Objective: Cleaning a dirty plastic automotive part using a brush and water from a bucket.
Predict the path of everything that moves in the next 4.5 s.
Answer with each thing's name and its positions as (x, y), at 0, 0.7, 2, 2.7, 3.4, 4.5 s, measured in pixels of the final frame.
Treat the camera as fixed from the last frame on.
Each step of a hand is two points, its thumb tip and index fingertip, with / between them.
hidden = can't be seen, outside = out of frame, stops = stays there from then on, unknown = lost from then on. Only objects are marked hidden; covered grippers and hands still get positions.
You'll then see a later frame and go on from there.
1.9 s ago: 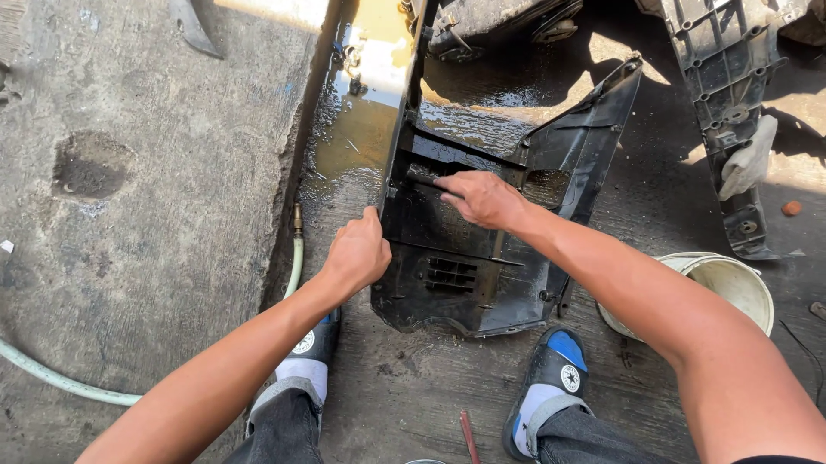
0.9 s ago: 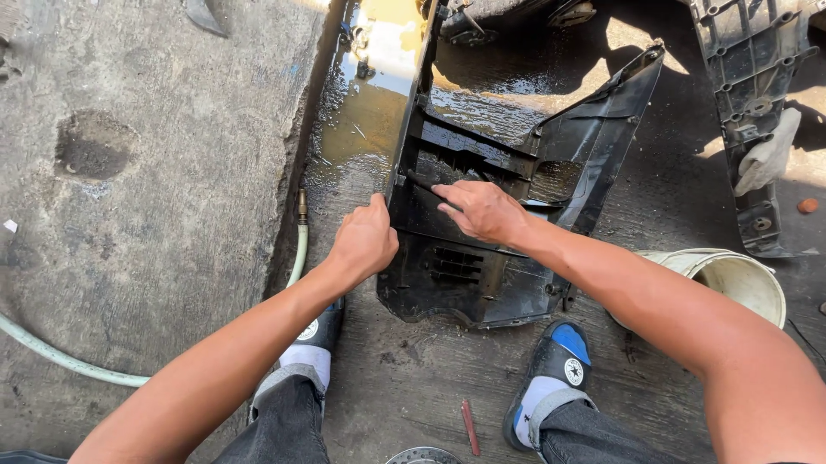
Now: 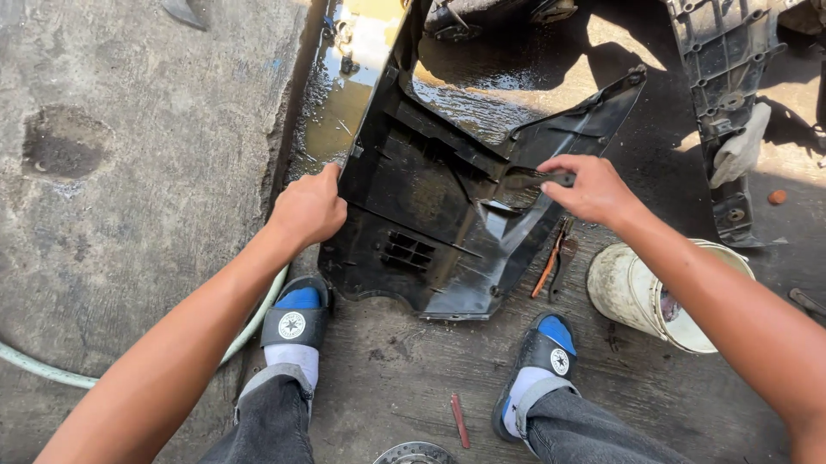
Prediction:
black plastic automotive panel: (429, 200) (402, 179) (403, 190) (406, 197) (409, 198) (404, 192)
dark scrubbing brush: (539, 178) (494, 193) (487, 217) stops
left hand: (331, 199)/(332, 179) (293, 191)/(299, 167) (406, 251)/(378, 221) (336, 235)/(342, 223) (352, 227)/(351, 225) (399, 254)/(373, 224)
right hand: (546, 190)/(539, 176) (505, 204)/(495, 198) (502, 231)/(494, 222) (497, 241)/(487, 229) stops

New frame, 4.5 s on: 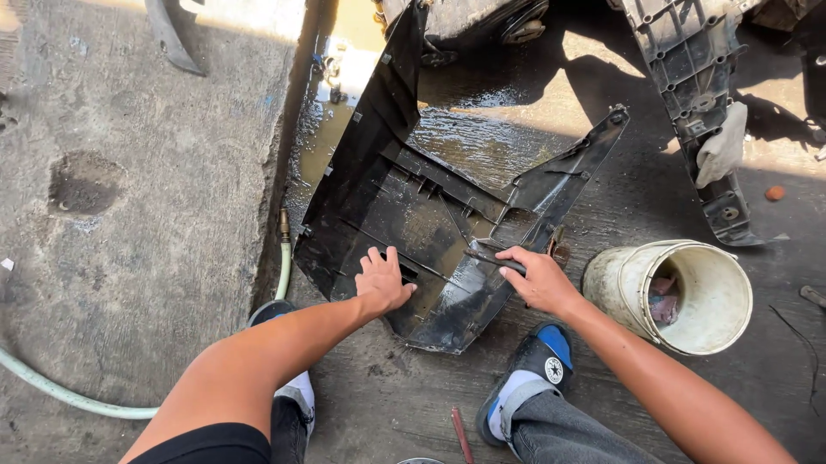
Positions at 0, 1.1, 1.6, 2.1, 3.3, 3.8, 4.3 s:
black plastic automotive panel: (419, 226) (398, 194) (393, 205) (398, 208) stops
dark scrubbing brush: (497, 256) (462, 247) (444, 255) (439, 251) (436, 237) (431, 245) (445, 276)
left hand: (414, 286)/(390, 256) (348, 244)/(354, 203) (413, 339)/(424, 288) (397, 328)/(421, 292) stops
right hand: (506, 274)/(498, 259) (469, 251)/(465, 244) (451, 262)/(448, 254) (446, 262)/(445, 257) (437, 238)/(446, 240) (433, 244)/(442, 243) (457, 272)/(463, 277)

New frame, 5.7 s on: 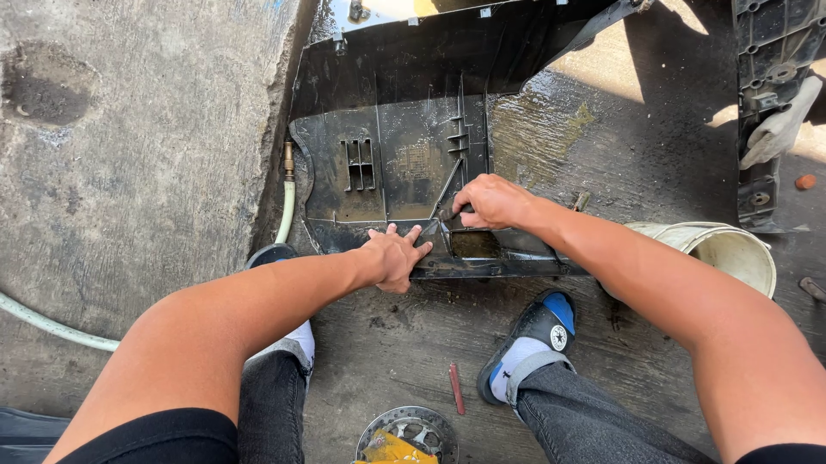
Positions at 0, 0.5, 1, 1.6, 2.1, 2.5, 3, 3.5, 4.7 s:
dark scrubbing brush: (460, 214) hidden hidden (463, 232) (467, 225) (467, 231) (466, 231) (458, 218) (455, 215)
right hand: (466, 216)/(460, 216) (452, 211)/(458, 206) (447, 222)/(451, 216) (472, 233)/(467, 232) (473, 231)/(463, 226) (475, 239)/(466, 235) (475, 236)/(466, 235) (468, 222)/(466, 221) (464, 217)/(469, 217)

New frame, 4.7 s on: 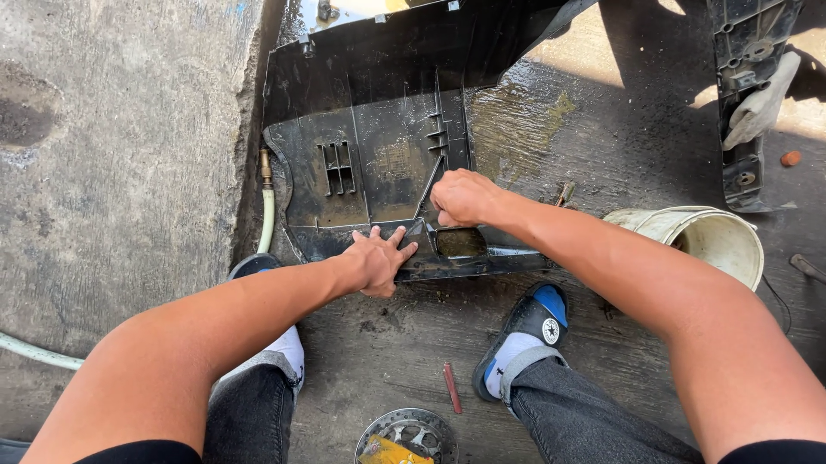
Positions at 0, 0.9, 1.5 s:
dark scrubbing brush: (436, 215) (454, 211) (452, 207)
right hand: (446, 216)/(450, 216) (457, 219)/(457, 220) (458, 205)/(448, 200)

